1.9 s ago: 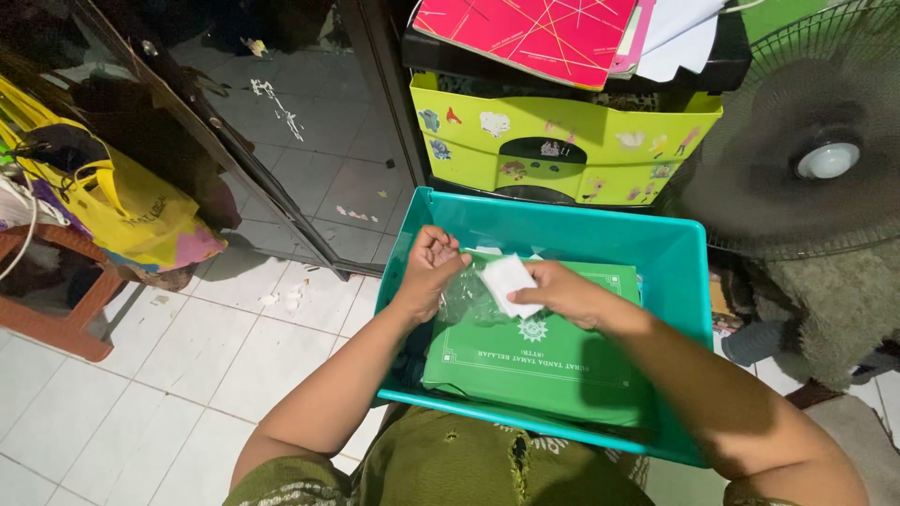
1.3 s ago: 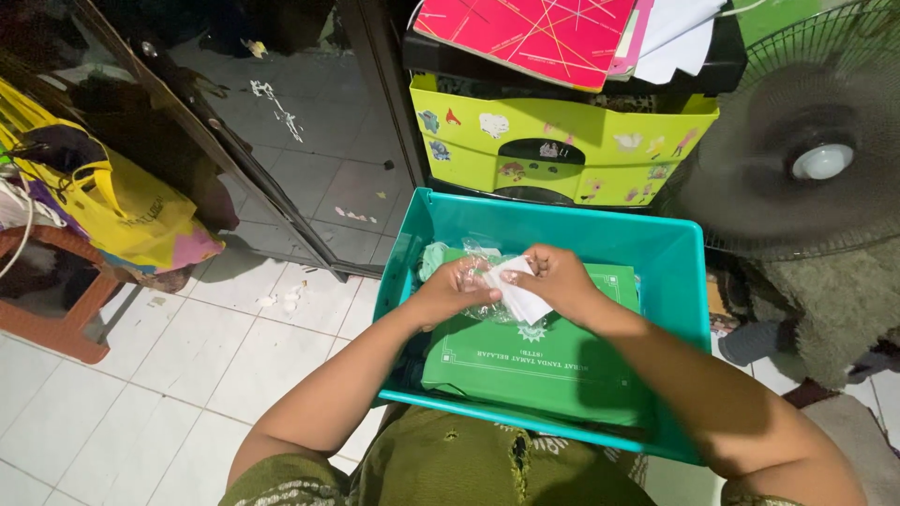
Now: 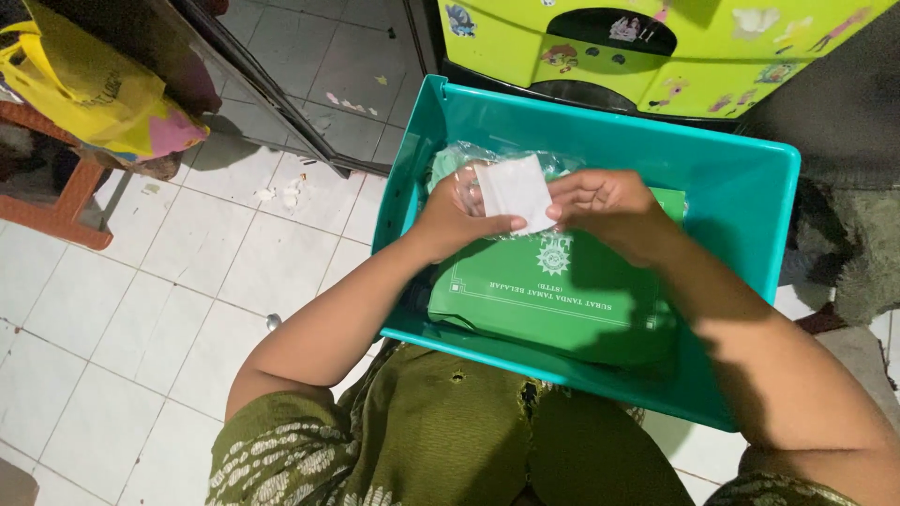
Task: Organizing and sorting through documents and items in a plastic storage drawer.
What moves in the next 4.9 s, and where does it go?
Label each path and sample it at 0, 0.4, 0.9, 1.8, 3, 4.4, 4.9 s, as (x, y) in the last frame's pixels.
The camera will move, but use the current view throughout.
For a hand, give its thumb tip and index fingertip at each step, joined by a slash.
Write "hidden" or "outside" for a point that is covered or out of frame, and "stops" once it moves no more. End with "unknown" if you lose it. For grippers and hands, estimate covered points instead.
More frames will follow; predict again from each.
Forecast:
folded white paper in clear plastic: (513, 194) (510, 201) (577, 152) (632, 198) hidden hidden hidden
green folder with stack of certificates: (555, 274) (555, 274) (557, 257) (560, 263) (565, 265) (631, 178) (619, 135)
left hand: (514, 223)/(507, 176) (520, 233)/(514, 182) (500, 183)/(452, 124) (526, 233)/(516, 162) (504, 344)/(526, 320) (547, 142)/(552, 119) (535, 133)/(539, 130)
right hand: (558, 213)/(545, 195) (537, 232)/(535, 216) (604, 179)/(602, 162) (620, 226)/(623, 194) (592, 248)/(591, 196) (607, 226)/(610, 222) (634, 160)/(653, 149)

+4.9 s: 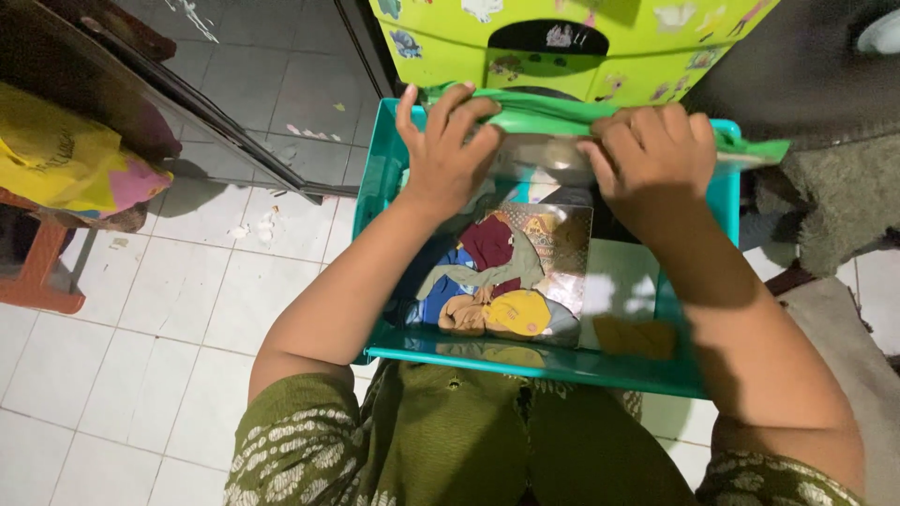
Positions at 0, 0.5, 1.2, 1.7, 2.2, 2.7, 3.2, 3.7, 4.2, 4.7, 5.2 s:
green folder with stack of certificates: (570, 126) (574, 120) (580, 165) (577, 188) (575, 184) (556, 188) (559, 194) (595, 189) (584, 179) (572, 150) (595, 120)
left hand: (491, 134)/(493, 130) (511, 160)/(521, 117) (509, 192)/(537, 133) (504, 211)/(542, 168) (522, 202)/(533, 171) (521, 250)/(521, 230) (522, 268)/(523, 243) (528, 257)/(518, 235) (534, 240)/(519, 225) (516, 155)/(507, 106) (466, 119)/(371, 43)
right hand: (588, 148)/(603, 136) (595, 147)/(600, 135) (568, 218)/(587, 124) (581, 241)/(573, 206) (571, 218)/(566, 195) (590, 206)/(571, 188) (595, 209)/(578, 193) (569, 214)/(571, 201) (584, 210)/(585, 212) (631, 177)/(615, 162) (525, 290)/(491, 246)

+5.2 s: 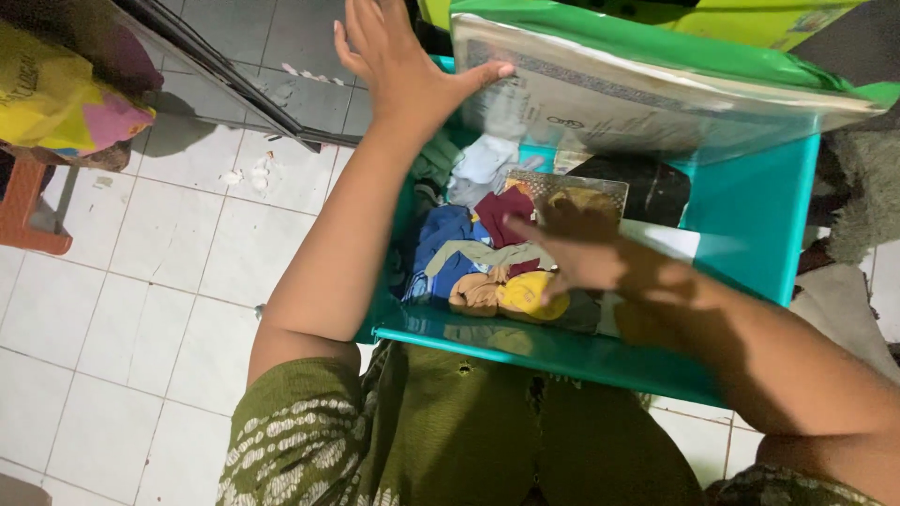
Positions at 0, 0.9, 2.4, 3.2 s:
green folder with stack of certificates: (654, 84) (646, 90) hidden (626, 91)
yellow sock: (532, 294) (550, 273) (587, 206) (607, 215)
maroon sock: (503, 214) (520, 227) (603, 257) (603, 257)
tan sock: (477, 291) (477, 291) (547, 224) (533, 224)
olive gray sock: (489, 254) (512, 251) hidden (618, 176)
dark blue sock: (444, 242) (444, 242) (534, 165) (527, 167)
right hand: (548, 268)/(513, 220) (551, 238)/(527, 217) (599, 225)/(558, 151) (594, 211)/(580, 172)

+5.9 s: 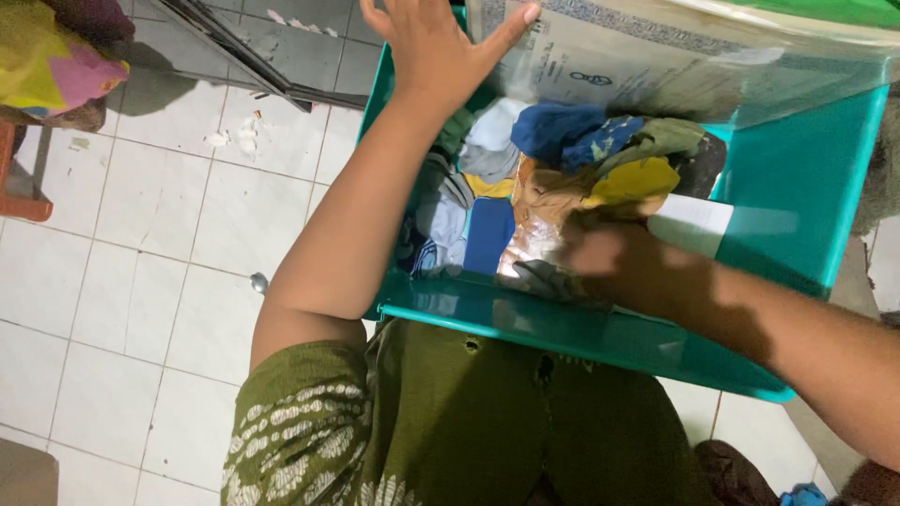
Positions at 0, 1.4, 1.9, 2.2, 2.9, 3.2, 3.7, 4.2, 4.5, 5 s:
green folder with stack of certificates: hidden hidden (662, 56) (663, 53) (639, 60) (641, 59) (647, 60) (653, 57) (652, 42) (651, 63)
gray sock: (443, 183) hidden hidden (467, 176) (452, 265) (443, 267) stops
pale blue sock: (443, 232) (490, 282) (497, 284) stops
right hand: (586, 275)/(580, 268) (507, 283)/(521, 245) (430, 158)/(423, 114) (516, 185)/(510, 158) (491, 242)/(478, 253) (462, 207)/(451, 201) (497, 142)/(517, 131) (554, 137)/(547, 87) (559, 129)/(557, 95) (517, 157)/(523, 140)

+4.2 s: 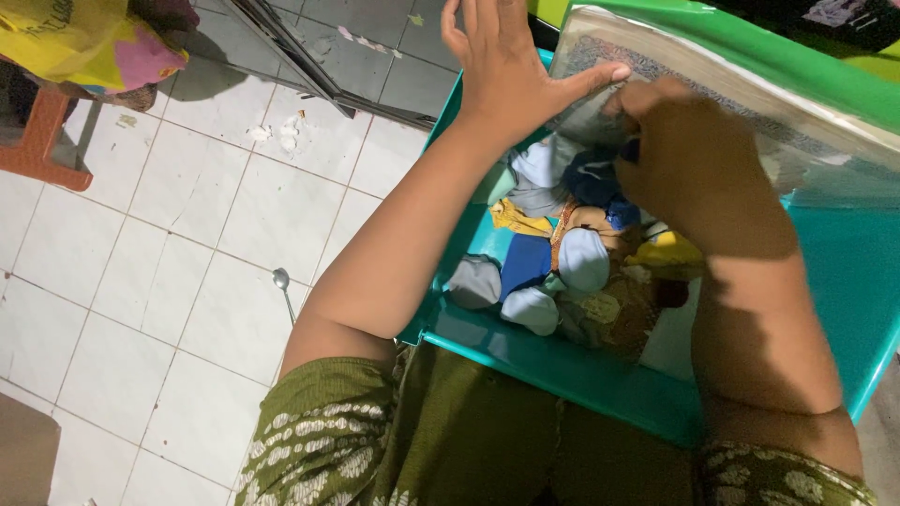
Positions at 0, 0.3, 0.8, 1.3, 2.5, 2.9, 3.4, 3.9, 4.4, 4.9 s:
green folder with stack of certificates: (738, 96) (739, 80) (734, 101) (742, 89) (774, 99) (899, 78) (777, 82) (806, 67) (771, 95) (761, 106)
yellow sock: (665, 250) (665, 250) (665, 250) (665, 250) (665, 250) (665, 250) (665, 250) (723, 167) (639, 172) (549, 215)
tan sock: (588, 222) (588, 222) (588, 222) (588, 222) (588, 222) (588, 222) (588, 222) (656, 141) (637, 159) (579, 204)
olive gray sock: (733, 199) (733, 199) (733, 199) (733, 199) (733, 199) (733, 199) (733, 199) (676, 189) (598, 154) (540, 128)
blue patterned sock: (664, 196) (664, 196) (664, 196) (664, 196) (664, 196) (664, 196) (654, 170) (754, 97) (670, 111) (569, 131)
white and gray sock: (539, 174) (539, 174) (540, 152) (575, 137) (495, 201) (495, 223) stops
left hand: (616, 80)/outside (612, 79)/outside (612, 82)/outside (610, 79)/outside (610, 70)/outside (593, 50)/outside (605, 57)/outside (604, 55)/outside (591, 54)/outside (595, 60)/outside
right hand: (618, 167)/(618, 116) (625, 160)/(626, 124) (569, 179)/(577, 161) (626, 162)/(620, 127) (528, 228)/(516, 192) (642, 159)/(646, 90) (655, 225)/(661, 179) (752, 170)/(772, 134) (670, 178)/(680, 159) (623, 237)/(625, 206)

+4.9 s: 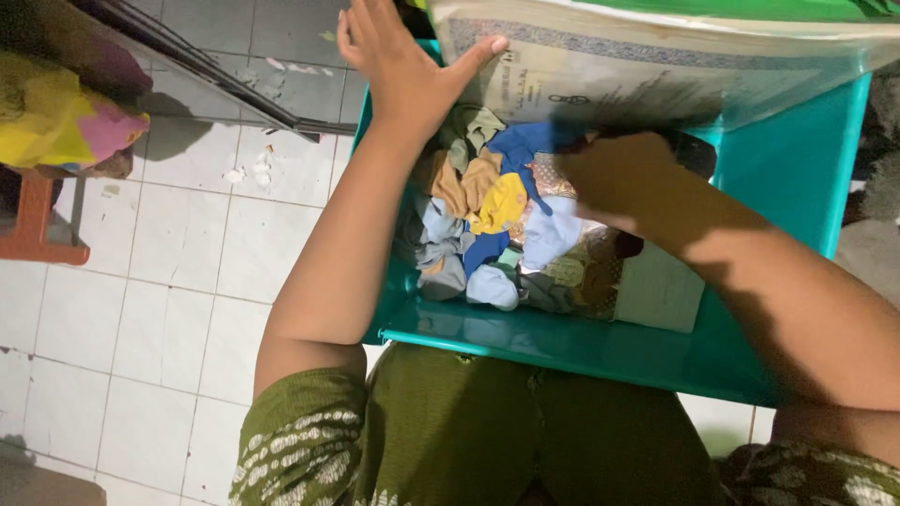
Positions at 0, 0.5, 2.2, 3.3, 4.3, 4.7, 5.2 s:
green folder with stack of certificates: (654, 59) (645, 53) hidden (644, 9) outside outside outside
maroon sock: (627, 243) (590, 161) (497, 219) (568, 168) (568, 168) (568, 168) hidden
blue patterned sock: (494, 110) (432, 133) stops
light blue sock with striped cuff: (550, 232) (550, 232) (433, 212) (539, 162) stops
brown batik patterned book: (584, 256) (584, 256) (584, 256) (554, 222) (620, 178) (547, 219) (496, 268)
white paper sheet: (658, 285) (658, 285) (658, 285) (658, 285) (629, 207) (600, 190) (547, 190)
right hand: (565, 209)/(562, 180) (605, 215)/(602, 201) (518, 264)/(482, 183) (556, 174)/(568, 164) (615, 80)/(641, 69) (621, 74)/(644, 61) (617, 84)/(625, 56)

